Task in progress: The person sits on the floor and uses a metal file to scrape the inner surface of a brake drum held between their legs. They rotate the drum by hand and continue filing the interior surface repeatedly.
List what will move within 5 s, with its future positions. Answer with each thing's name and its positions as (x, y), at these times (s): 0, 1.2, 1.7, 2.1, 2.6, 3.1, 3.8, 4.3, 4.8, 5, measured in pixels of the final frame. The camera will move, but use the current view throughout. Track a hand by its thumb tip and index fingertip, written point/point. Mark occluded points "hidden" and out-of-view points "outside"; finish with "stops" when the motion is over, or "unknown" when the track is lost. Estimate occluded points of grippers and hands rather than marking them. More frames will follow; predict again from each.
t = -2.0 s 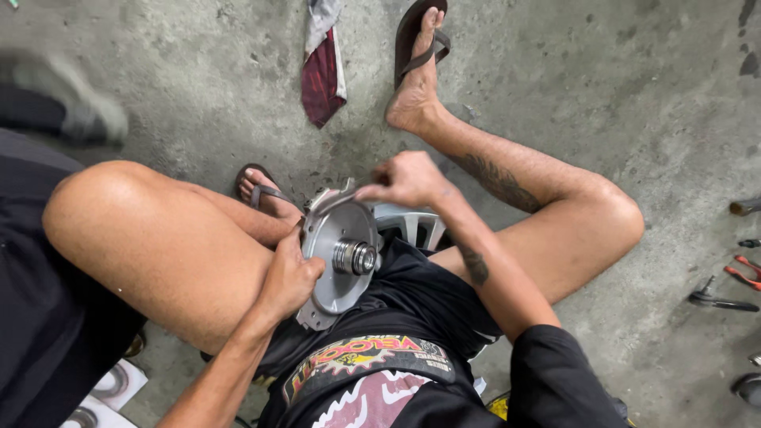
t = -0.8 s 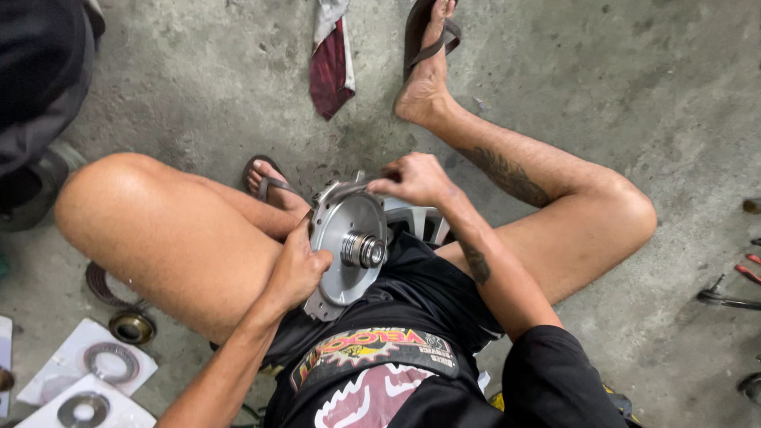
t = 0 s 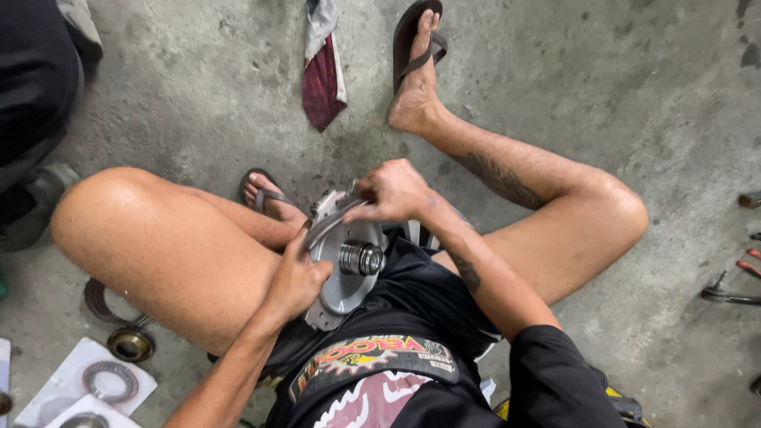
round silver metal drum with central hub: (346, 257) (350, 262) (347, 255) (348, 256) (352, 249) (354, 256) (357, 255) (364, 258) (350, 237) (349, 230)
flat metal file: (333, 218) (349, 206) (361, 191) (361, 189) (352, 202) (339, 218) (350, 209) (374, 206) (387, 188) (382, 181)
left hand: (326, 263)/(335, 223) (329, 266)/(339, 223) (327, 266)/(336, 227) (328, 263)/(334, 220) (333, 265)/(336, 221) (335, 265)/(343, 223) (336, 265)/(345, 226) (353, 259)/(335, 224) stops
right hand: (362, 211)/(376, 191) (365, 201)/(382, 187) (362, 204)/(381, 195) (371, 190)/(394, 184) (373, 210)/(398, 193) (367, 210)/(390, 190) (368, 216)/(386, 198) (380, 208)/(392, 191) (397, 192)/(402, 189) (397, 186)/(401, 181)

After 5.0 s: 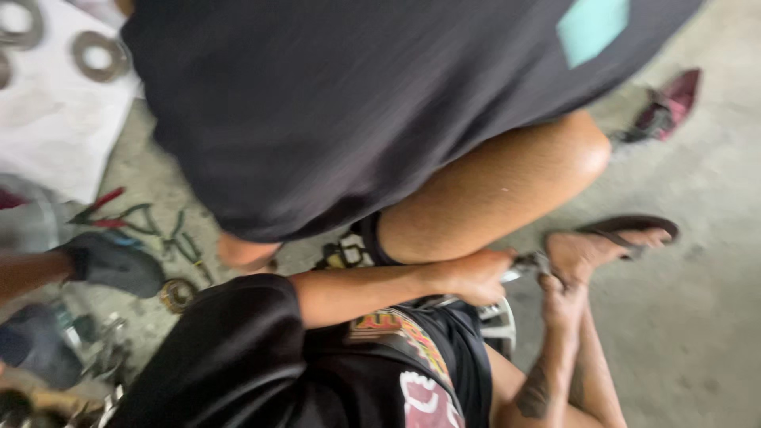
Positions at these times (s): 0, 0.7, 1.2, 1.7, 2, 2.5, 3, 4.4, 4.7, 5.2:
round silver metal drum with central hub: (514, 271) (520, 275) (519, 273) (522, 278) (530, 279) (519, 281) (520, 282) (518, 278) (522, 279) (522, 286)
flat metal file: (541, 264) (532, 249) (549, 249) (552, 256) (552, 251) (522, 244) (553, 252) (525, 239) (528, 243) (542, 252)
left hand: (496, 288)/(507, 263) (516, 276)/(542, 251) (512, 266)/(544, 249) (509, 269)/(544, 252) (516, 270)/(551, 254) (511, 266)/(548, 251) (514, 273)/(550, 257) (508, 272)/(536, 260) (514, 271)/(552, 257) (517, 276)/(555, 262)
right hand: (546, 283)/(546, 280) (542, 269)/(546, 261) (554, 265)/(555, 260) (546, 265)/(543, 261) (541, 263)/(543, 261) (549, 265)/(554, 259) (545, 259)/(544, 254) (543, 263)/(547, 258) (539, 270)/(542, 265) (555, 259)/(552, 258)

